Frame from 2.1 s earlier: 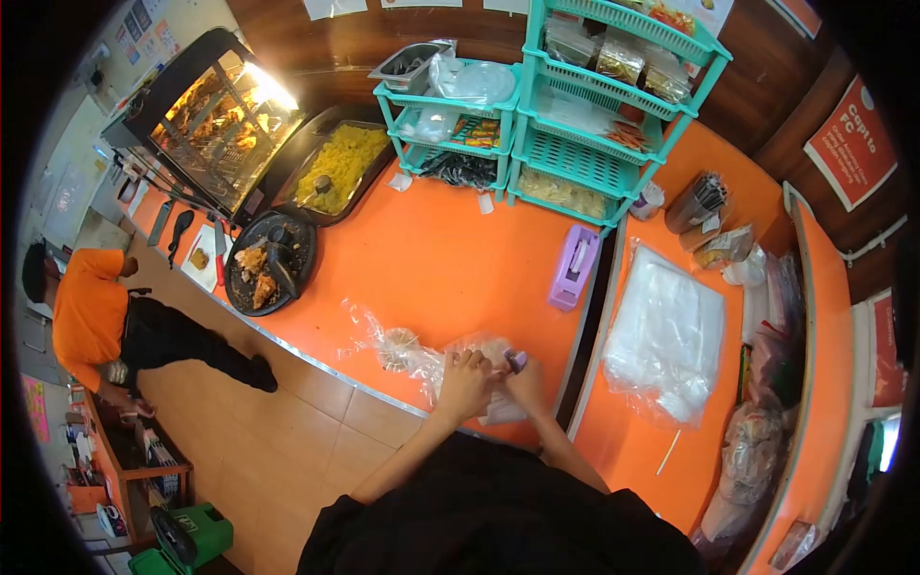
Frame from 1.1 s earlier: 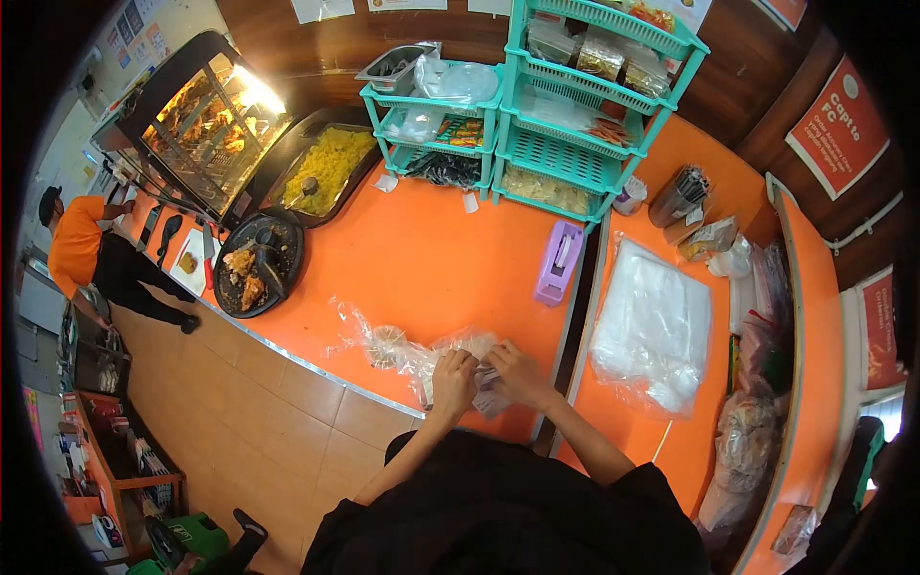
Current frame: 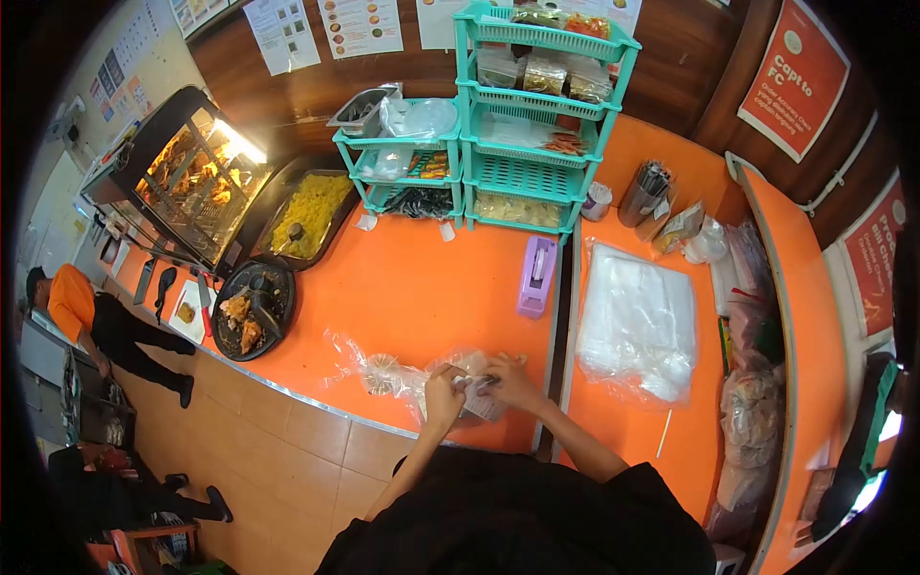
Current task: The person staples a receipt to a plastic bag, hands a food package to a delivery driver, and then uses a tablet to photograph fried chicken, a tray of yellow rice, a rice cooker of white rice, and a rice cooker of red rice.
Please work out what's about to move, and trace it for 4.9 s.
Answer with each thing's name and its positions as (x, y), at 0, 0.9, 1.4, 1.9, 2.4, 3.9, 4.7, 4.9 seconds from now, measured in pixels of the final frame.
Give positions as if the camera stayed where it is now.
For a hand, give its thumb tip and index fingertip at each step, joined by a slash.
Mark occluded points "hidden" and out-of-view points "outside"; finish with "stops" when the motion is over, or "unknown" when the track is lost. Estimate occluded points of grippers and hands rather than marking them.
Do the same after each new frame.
clear plastic bag with food box and receipt: (476, 385) (304, 408) (301, 405) (569, 453) outside hidden hidden hidden
small clear bag with round cup: (378, 374) (372, 373) (375, 376) (490, 446) (641, 517) hidden hidden hidden
small purple stapler: (486, 382) (578, 427) (623, 447) (623, 447) (623, 447) hidden hidden hidden
left hand: (459, 386)/(462, 377) (354, 366)/(354, 359) (353, 353)/(348, 336) (525, 404)/(528, 401) (670, 518)/(681, 508) outside outside outside
right hand: (480, 394)/(479, 377) (416, 399)/(411, 372) (414, 395)/(413, 379) (571, 458)/(566, 435) (654, 544)/(666, 523) outside (243, 485)/(247, 490) (274, 476)/(278, 478)

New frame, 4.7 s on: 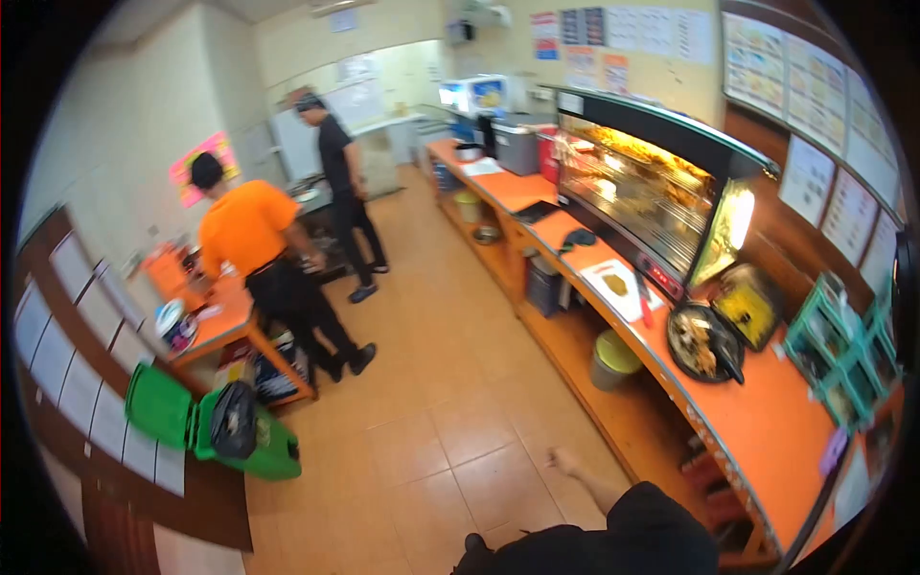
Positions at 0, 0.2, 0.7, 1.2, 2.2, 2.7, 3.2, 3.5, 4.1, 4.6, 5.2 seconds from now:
black tablet: (536, 211) (536, 211) (536, 211) (536, 211) (525, 208) (519, 207) (526, 185) (541, 199) (557, 221) (562, 266) (571, 261)
left hand: outside/(329, 574) (340, 463)/(330, 449) (486, 361)/(491, 349) (490, 250)/(489, 253) (506, 208)/(510, 216) (496, 211)/(510, 227) (507, 195)/(523, 210) (524, 186)/(544, 199) (539, 208)/(562, 221) (551, 254)/(562, 271) (558, 242)/(572, 256)
right hand: (548, 453)/(543, 459) (621, 473)/(626, 478) (599, 421)/(598, 424) (559, 260)/(556, 261) (540, 209)/(547, 207) (547, 187)/(553, 188) (497, 178)/(501, 182) (546, 200)/(559, 196) (544, 235)/(571, 238) (539, 275)/(572, 279) (595, 290)/(611, 292)

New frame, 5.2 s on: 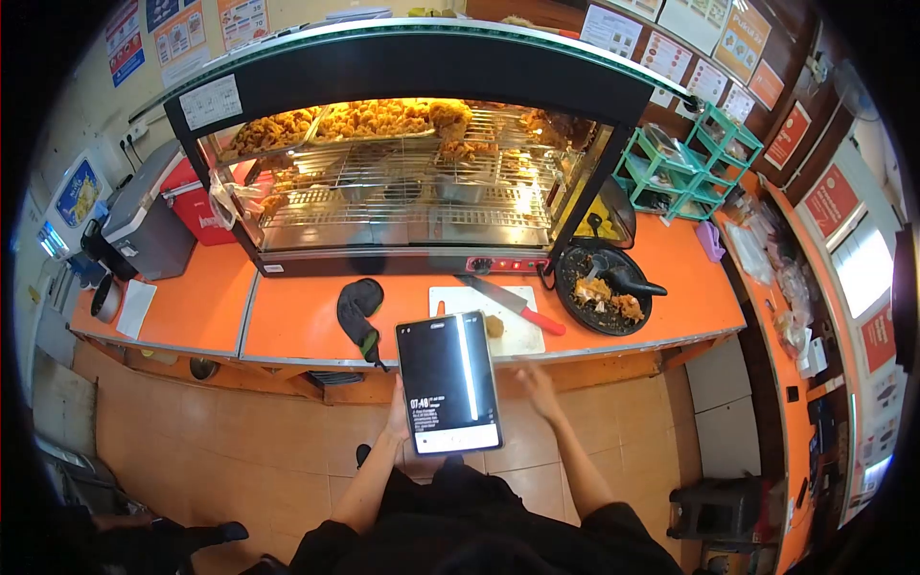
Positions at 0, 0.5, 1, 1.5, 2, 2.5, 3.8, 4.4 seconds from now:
black tablet: (448, 384) (439, 395) (449, 395) (471, 374) (476, 386) (468, 386) (446, 381) (443, 379)
red-handled knife: (515, 305) (519, 308) (564, 329) stops
left hand: (395, 374)/(430, 370) (380, 389)/(418, 383) (387, 387)/(423, 388) (419, 358)/(452, 356) (423, 368)/(460, 367) (416, 369)/(453, 362) (402, 370)/(432, 370) (400, 370)/(429, 369)
right hand: (513, 382)/(517, 357) (543, 337)/(547, 329) (577, 366)/(584, 359) (771, 325)/(743, 245) (806, 545)/(828, 504) unknown

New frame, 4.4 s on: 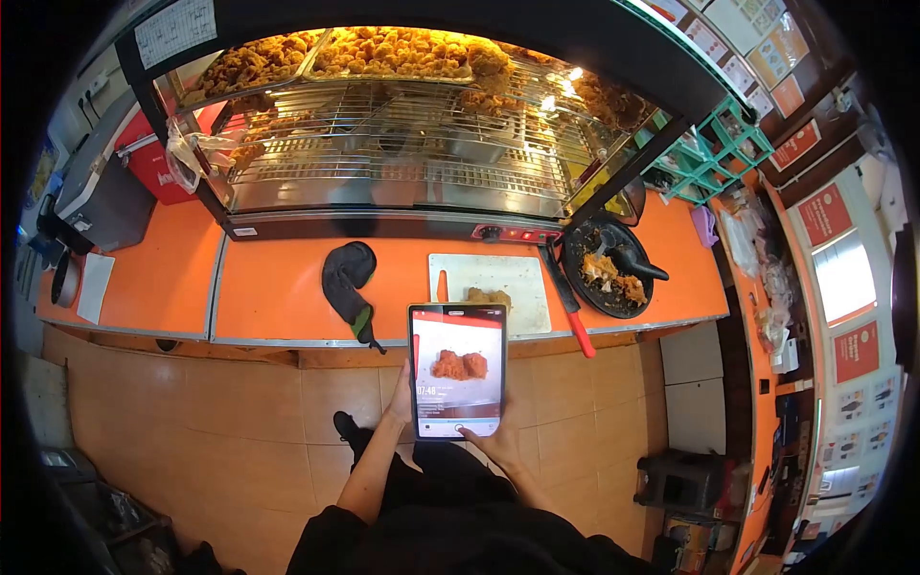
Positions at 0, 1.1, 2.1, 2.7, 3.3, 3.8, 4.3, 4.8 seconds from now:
black tablet: (459, 372) (588, 319) (482, 310) (594, 291) (612, 292) (617, 291) (633, 298) (654, 306)
small gray measuring scoop: (613, 244) (613, 244) (533, 254) (509, 263) stops
left hand: (406, 359)/(436, 355) (568, 289)/(586, 298) (440, 336)/(449, 317) (564, 270)/(580, 275) (584, 271)/(598, 279) (587, 270)/(601, 276) (606, 274)/(623, 287) (636, 278)/(650, 294)
right hand: (464, 427)/(505, 388) (607, 357)/(623, 339) (526, 268)/(522, 262) (638, 293)/(618, 293) (626, 333)/(651, 299) (627, 332)/(659, 296) (642, 337)/(673, 308) (658, 343)/(688, 323)

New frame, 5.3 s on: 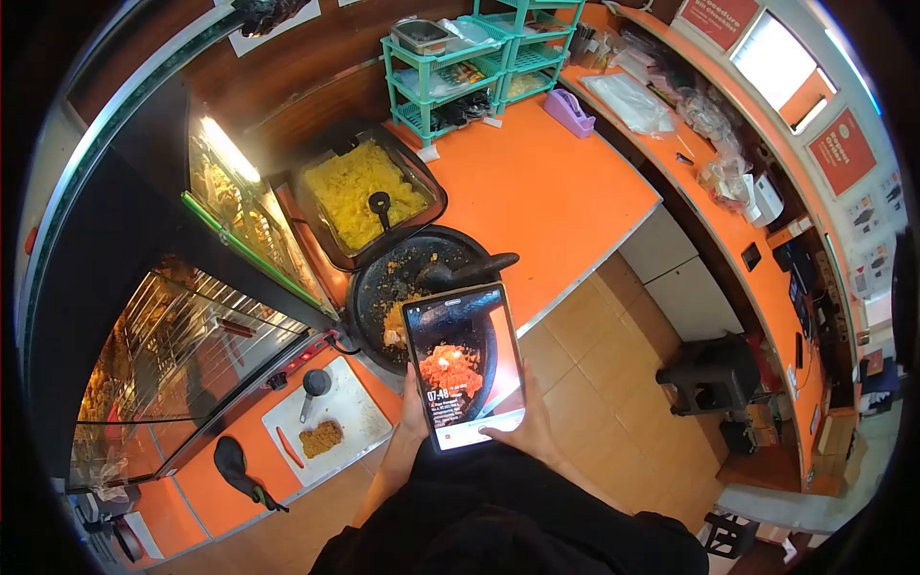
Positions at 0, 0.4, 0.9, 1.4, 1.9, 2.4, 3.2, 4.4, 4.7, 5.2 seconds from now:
black tablet: (466, 367) (464, 369) (401, 419) (276, 522) (217, 516) (206, 500) stops
pair of small fried chicken pieces: (321, 438) (321, 438) (321, 438) (321, 438) (321, 438) (321, 438) (321, 438) (321, 438) (312, 441) (191, 428)
sliding glass door of food warmer: (201, 338) (201, 338) (201, 338) (201, 338) (201, 338) (201, 338) (201, 338) (202, 337) (165, 380) (147, 412)
left hand: (410, 362)/(449, 352) (404, 364)/(448, 353) (352, 448)/(382, 427) (271, 556)/(269, 531) (215, 541)/(208, 523) (129, 499)/(124, 503) (212, 524)/(205, 522) (248, 331)/(244, 313) (188, 389)/(189, 374) (243, 528)/(225, 523)
right hand: (485, 429)/(531, 362) (484, 430)/(530, 364) (441, 378)/(425, 376) (276, 446)/(281, 451) (133, 517)/(121, 510) (124, 486)/(117, 487) (176, 481)/(178, 482) (377, 429)/(369, 393) (322, 459)/(301, 448) (201, 450)/(183, 427)

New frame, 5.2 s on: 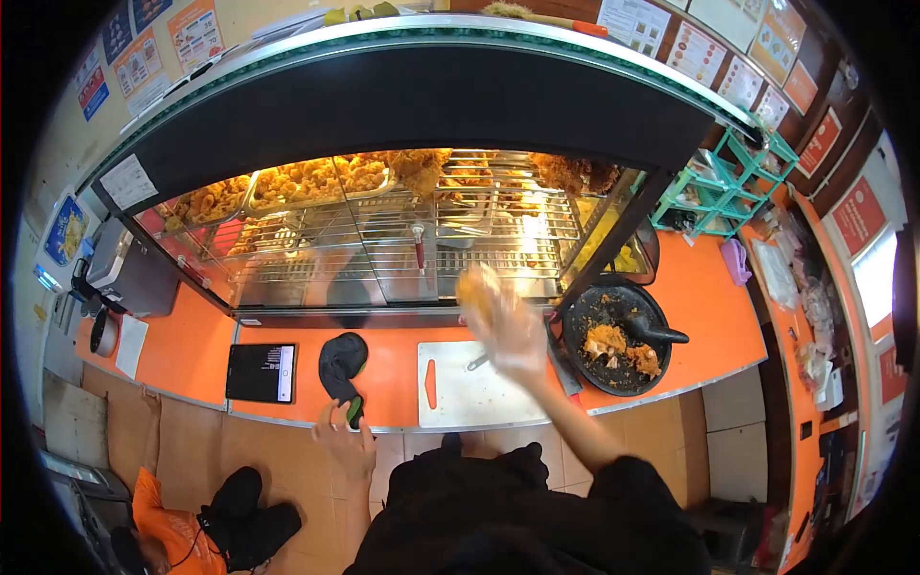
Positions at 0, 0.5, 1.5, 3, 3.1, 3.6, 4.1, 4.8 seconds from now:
pair of small fried chicken pieces: (476, 289) (504, 168) hidden hidden hidden hidden hidden hidden
large smashed fried chicken piece: (605, 342) (605, 342) (621, 339) (560, 210) (541, 210) (539, 209) hidden hidden
red-sauced smashed fried chicken piece: (645, 359) (645, 359) (645, 359) (645, 359) (645, 359) (638, 347) (615, 355) hidden
left hand: (365, 423)/(352, 406) (355, 447)/(333, 428) (389, 425)/(373, 408) (373, 422)/(355, 407) (371, 424)/(354, 409) (384, 419)/(367, 402) (405, 429)/(390, 412) (353, 462)/(335, 448)
right hand: (474, 314)/(477, 281) (497, 229)/(500, 193) (639, 341)/(634, 329) (553, 234)/(555, 211) (543, 218)/(546, 212) (634, 334)/(655, 315) (634, 334)/(624, 331) (408, 219)/(401, 209)

